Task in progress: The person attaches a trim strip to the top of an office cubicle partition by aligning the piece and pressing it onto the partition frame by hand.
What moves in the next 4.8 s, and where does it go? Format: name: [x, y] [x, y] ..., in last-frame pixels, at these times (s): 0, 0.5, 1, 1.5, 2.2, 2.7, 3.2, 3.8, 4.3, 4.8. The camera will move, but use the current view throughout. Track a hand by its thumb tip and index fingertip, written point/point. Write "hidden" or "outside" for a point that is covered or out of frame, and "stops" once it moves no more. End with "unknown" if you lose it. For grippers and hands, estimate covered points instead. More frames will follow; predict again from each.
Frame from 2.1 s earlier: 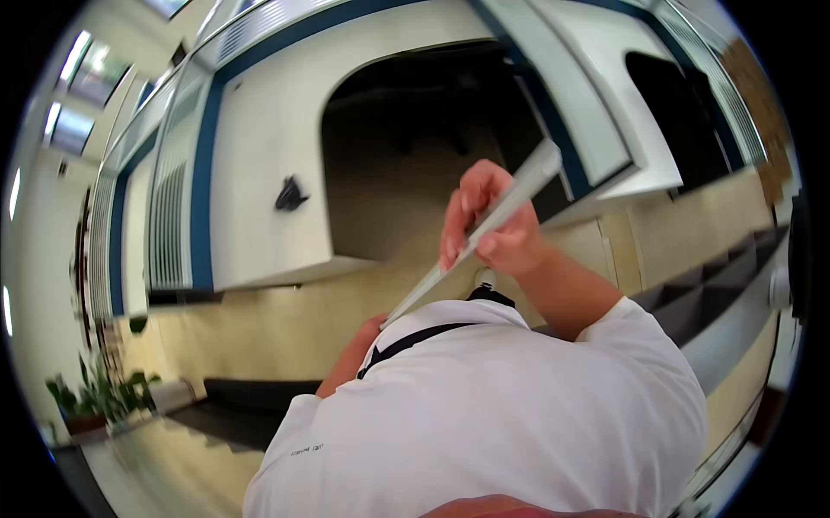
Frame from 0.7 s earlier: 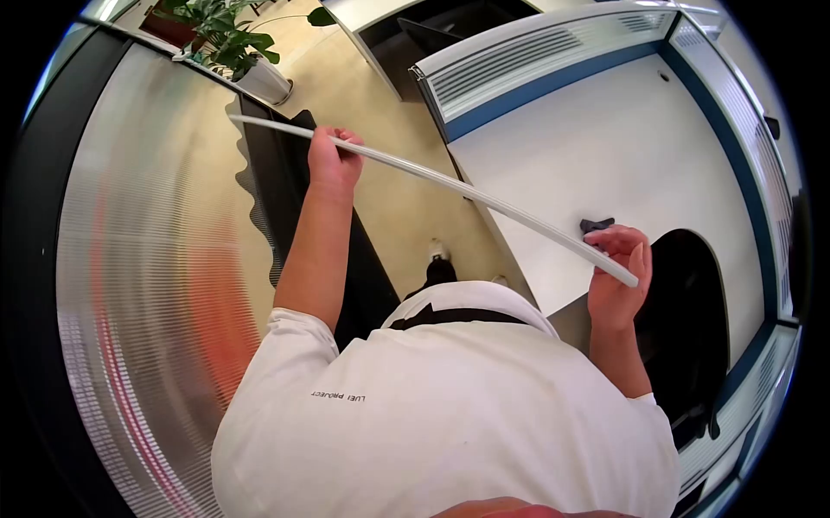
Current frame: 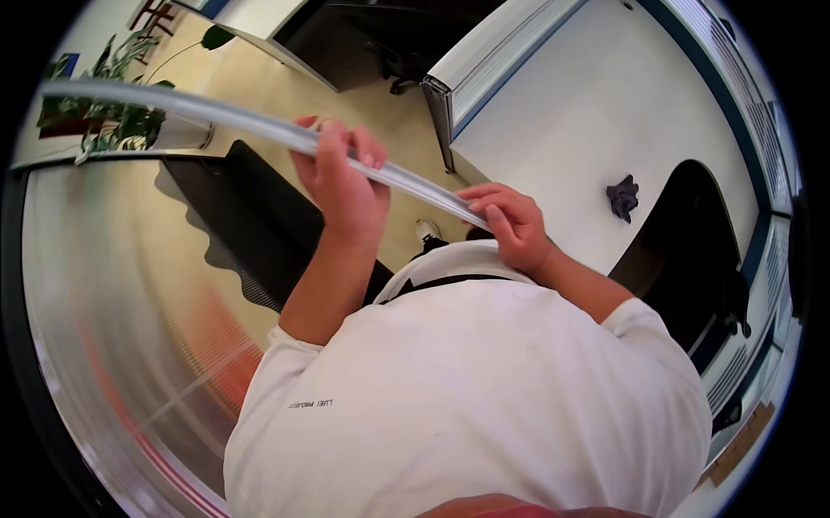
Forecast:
long white trim strip: [298, 140] [274, 89] [366, 7] outside outside outside [436, 55] [433, 136] [443, 134] [419, 75]
left hand: [338, 121]/[324, 114] [306, 85]/[256, 57] outside outside outside outside outside [422, 114]/[397, 96] [420, 110]/[397, 94] [460, 47]/[401, 34]
right hand: [490, 204]/[474, 199] [497, 26]/[486, 21] [444, 3]/[460, 15] [443, 4]/[458, 17] [443, 6]/[460, 20] [444, 7]/[459, 19] [457, 125]/[442, 90] [453, 120]/[449, 98] [449, 120]/[444, 92] [439, 102]/[461, 95]

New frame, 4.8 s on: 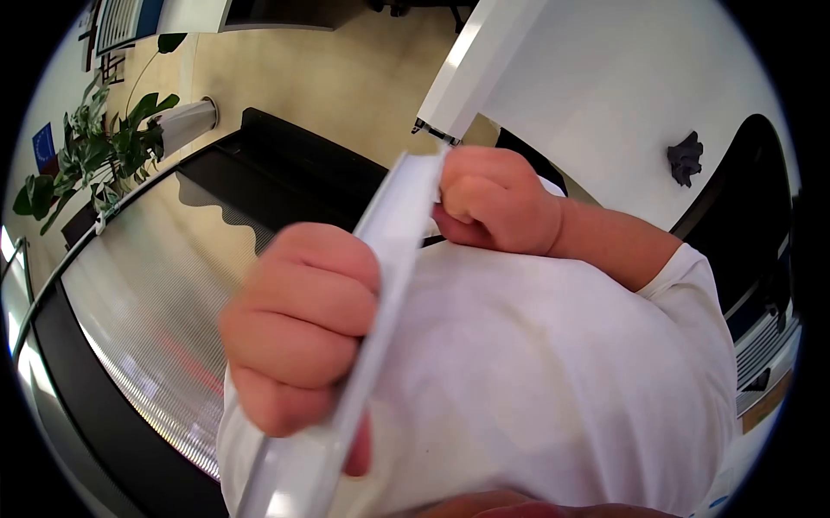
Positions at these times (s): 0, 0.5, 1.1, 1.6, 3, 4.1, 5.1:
long white trim strip: [376, 330] [383, 336] [396, 340] [403, 343] [404, 330] [405, 333] [393, 336]
left hand: [392, 463]/[323, 368] [368, 474]/[305, 381] [375, 343]/[323, 351] [401, 446]/[309, 340] [492, 436]/[370, 335] [480, 439]/[387, 339] [489, 434]/[365, 345]
right hand: [431, 210]/[459, 211] [439, 233]/[426, 208] [449, 203]/[434, 180] [444, 196]/[435, 176] [457, 190]/[451, 177] [455, 188]/[457, 180] [472, 190]/[479, 188]

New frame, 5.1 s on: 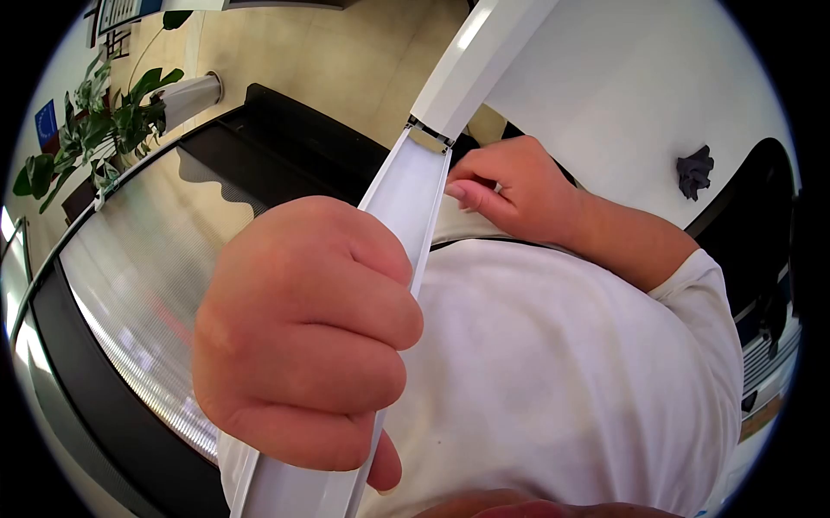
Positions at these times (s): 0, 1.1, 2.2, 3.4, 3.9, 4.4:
long white trim strip: [350, 350] [335, 338] [269, 317] [245, 336] [251, 336] [217, 285]
left hand: [424, 467]/[303, 373] [343, 492]/[278, 384] [280, 436]/[225, 308] [263, 444]/[206, 327] [279, 437]/[215, 321] [208, 410]/[173, 276]
right hand: [457, 191]/[465, 189] [424, 190]/[437, 205] [437, 186]/[440, 153] [417, 190]/[416, 180] [415, 183]/[411, 171] [400, 182]/[399, 170]

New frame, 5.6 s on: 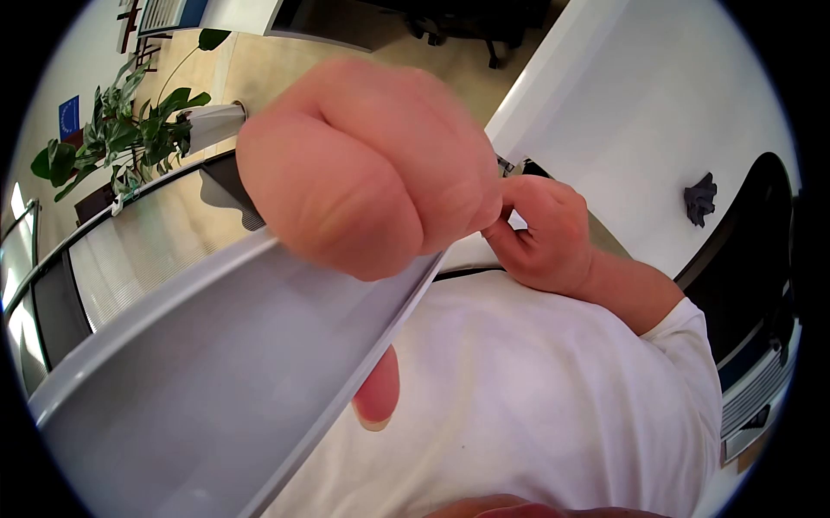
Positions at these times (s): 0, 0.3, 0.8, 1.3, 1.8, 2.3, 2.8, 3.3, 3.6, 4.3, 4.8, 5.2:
long white trim strip: [337, 298] [327, 268] [309, 208] [321, 244] [323, 243] [333, 260] [348, 256] [344, 249] [338, 248] [311, 228] [264, 225] [268, 171]
left hand: [334, 378]/[351, 204] [313, 358]/[359, 151] [251, 376]/[318, 169] [276, 372]/[337, 169] [275, 417]/[339, 206] [349, 455]/[370, 240] [370, 471]/[376, 239] [345, 466]/[362, 225] [310, 441]/[342, 235] [270, 421]/[324, 215] [302, 405]/[287, 242] [418, 216]/[278, 202]
right hand: [473, 215]/[481, 199] [477, 208]/[487, 196] [480, 194]/[488, 180] [476, 183]/[491, 168] [473, 181]/[476, 151] [472, 180]/[477, 153] [469, 189]/[475, 157] [483, 187]/[476, 152] [494, 193]/[471, 152] [460, 195]/[469, 151] [457, 187]/[454, 159] [474, 183]/[473, 165]

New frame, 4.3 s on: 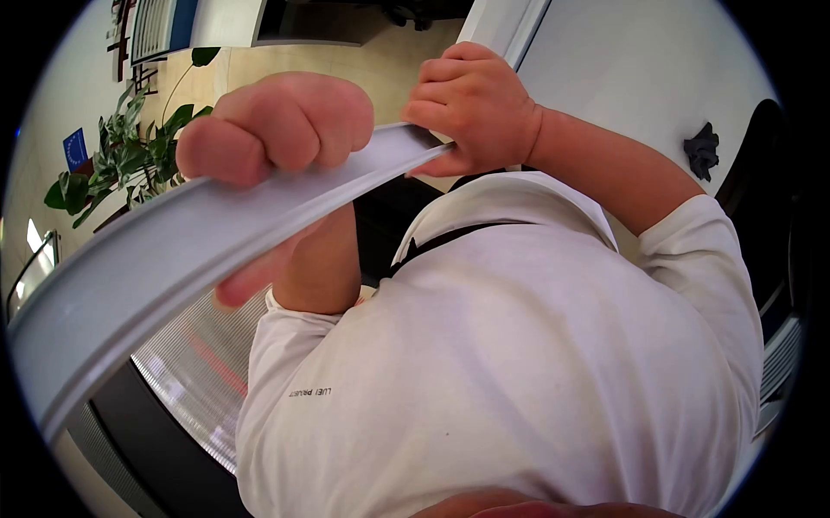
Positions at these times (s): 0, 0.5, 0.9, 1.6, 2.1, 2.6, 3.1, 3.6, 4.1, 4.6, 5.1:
long white trim strip: [272, 201] [245, 207] [244, 164] [231, 213] [276, 264] [287, 281] [199, 207] [202, 222] [226, 248] [234, 238] [225, 207]
left hand: [222, 332]/[252, 181] [256, 331]/[239, 205] [311, 169]/[227, 178] [230, 200]/[206, 196] [318, 285]/[242, 235] [331, 299]/[262, 257] [190, 202]/[192, 187] [180, 209]/[180, 221] [199, 251]/[186, 244] [209, 235]/[190, 216] [209, 173]/[224, 186]
right hand: [424, 163]/[423, 121] [417, 155]/[405, 130] [430, 149]/[422, 132] [444, 160]/[430, 129] [455, 156]/[433, 128] [451, 160]/[430, 133] [442, 164]/[427, 127] [435, 164]/[411, 133] [428, 165]/[415, 132] [436, 158]/[422, 131] [449, 147]/[438, 127]

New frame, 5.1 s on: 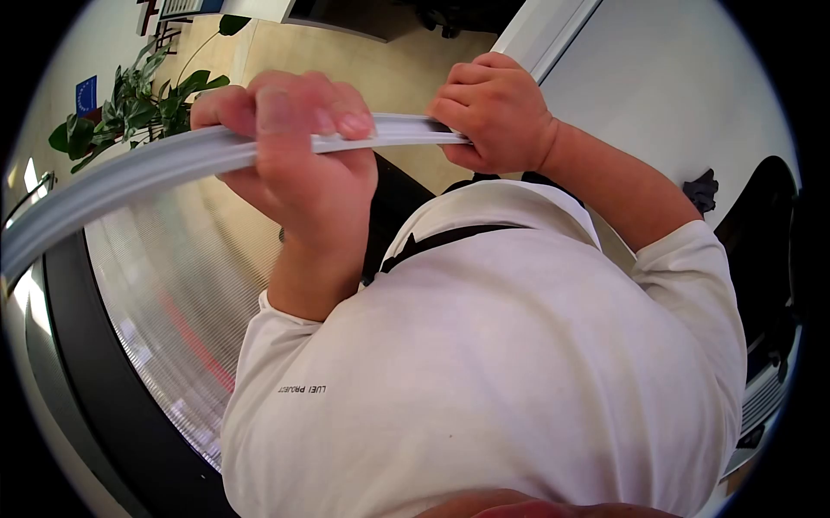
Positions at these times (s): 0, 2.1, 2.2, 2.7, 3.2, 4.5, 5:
long white trim strip: [246, 145] [230, 194] [242, 202] [264, 201] [275, 174] [320, 75] [448, 67]
left hand: [256, 96]/[266, 108] [194, 192]/[201, 158] [211, 209]/[217, 167] [243, 203]/[235, 136] [274, 204]/[277, 129] [252, 223]/[343, 192] [306, 229]/[372, 226]
right hand: [455, 138]/[449, 118] [443, 148]/[416, 122] [447, 148]/[421, 122] [441, 140]/[430, 120] [447, 139]/[436, 118] [433, 141]/[447, 127] [444, 131]/[489, 158]

